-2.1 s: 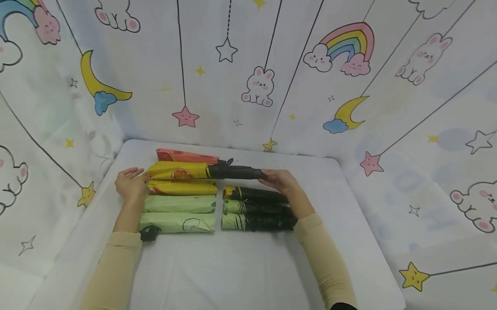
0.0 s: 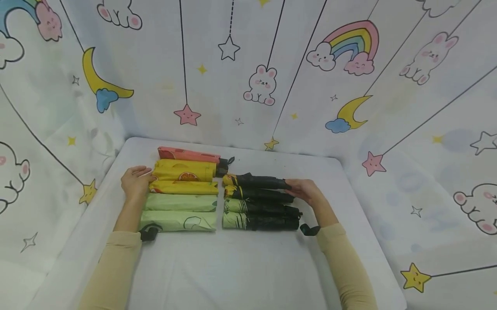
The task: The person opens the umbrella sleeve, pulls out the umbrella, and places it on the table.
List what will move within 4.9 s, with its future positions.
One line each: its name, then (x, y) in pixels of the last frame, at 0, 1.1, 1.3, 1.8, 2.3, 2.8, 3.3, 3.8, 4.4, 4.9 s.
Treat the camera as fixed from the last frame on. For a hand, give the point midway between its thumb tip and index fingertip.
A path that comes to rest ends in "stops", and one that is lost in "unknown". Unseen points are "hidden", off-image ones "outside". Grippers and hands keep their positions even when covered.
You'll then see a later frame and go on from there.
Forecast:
black and yellow folded umbrella: (256, 182) (245, 181) stops
left hand: (150, 172) (147, 163) (149, 160) (153, 158) (153, 158) (154, 160) (153, 161) stops
right hand: (287, 182) (272, 171) (264, 168) (242, 166) (229, 169) (226, 173) (226, 171) (223, 158) (225, 157) (229, 157)

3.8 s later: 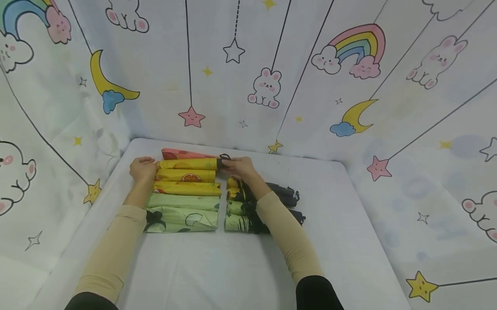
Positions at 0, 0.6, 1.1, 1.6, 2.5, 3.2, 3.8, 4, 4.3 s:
black and yellow folded umbrella: (221, 164) (221, 163) (223, 163) (225, 162) (227, 161) (230, 162) (233, 164) stops
right hand: (226, 160) (229, 159) (232, 159) (237, 158) (244, 158) (251, 160) (258, 161) (260, 162) (264, 162)

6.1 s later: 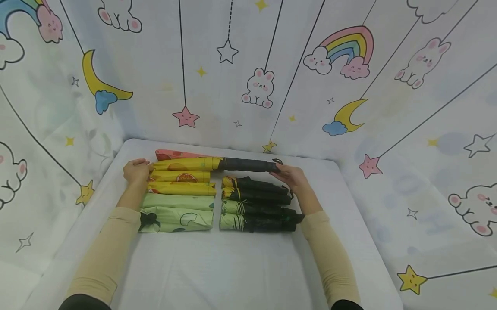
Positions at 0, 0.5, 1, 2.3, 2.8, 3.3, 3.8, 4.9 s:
black and yellow folded umbrella: (245, 164) (250, 169) (252, 171) (255, 176) (253, 176) (261, 175) stops
left hand: (149, 162) (149, 163) (149, 162) (148, 163) (148, 159) (149, 152) (152, 147) (157, 149)
right hand: (278, 166) (282, 170) (284, 172) (286, 177) (284, 178) (277, 168) (254, 161) (222, 164)

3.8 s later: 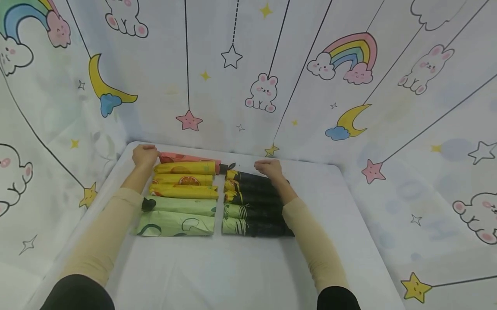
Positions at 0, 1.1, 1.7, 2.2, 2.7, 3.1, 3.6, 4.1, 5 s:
black and red folded umbrella: (224, 169) (223, 168) (223, 168) (223, 169) (221, 164) (219, 159) (219, 159) stops
right hand: (257, 165) (225, 167) (224, 168) (224, 169) (224, 163) (224, 156) (224, 156) (228, 154) (233, 156)

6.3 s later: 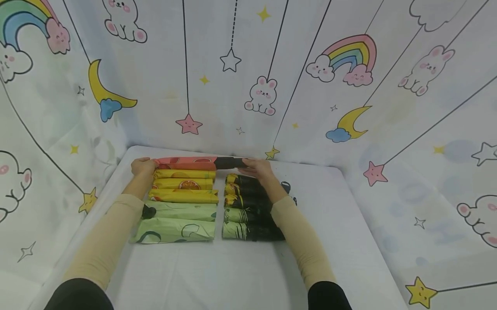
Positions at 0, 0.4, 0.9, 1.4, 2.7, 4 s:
black and red folded umbrella: (228, 163) (228, 162) (229, 161) (231, 162) (235, 162) (248, 163)
right hand: (244, 160) (246, 159) (248, 159) (251, 160) (261, 162) (273, 163)

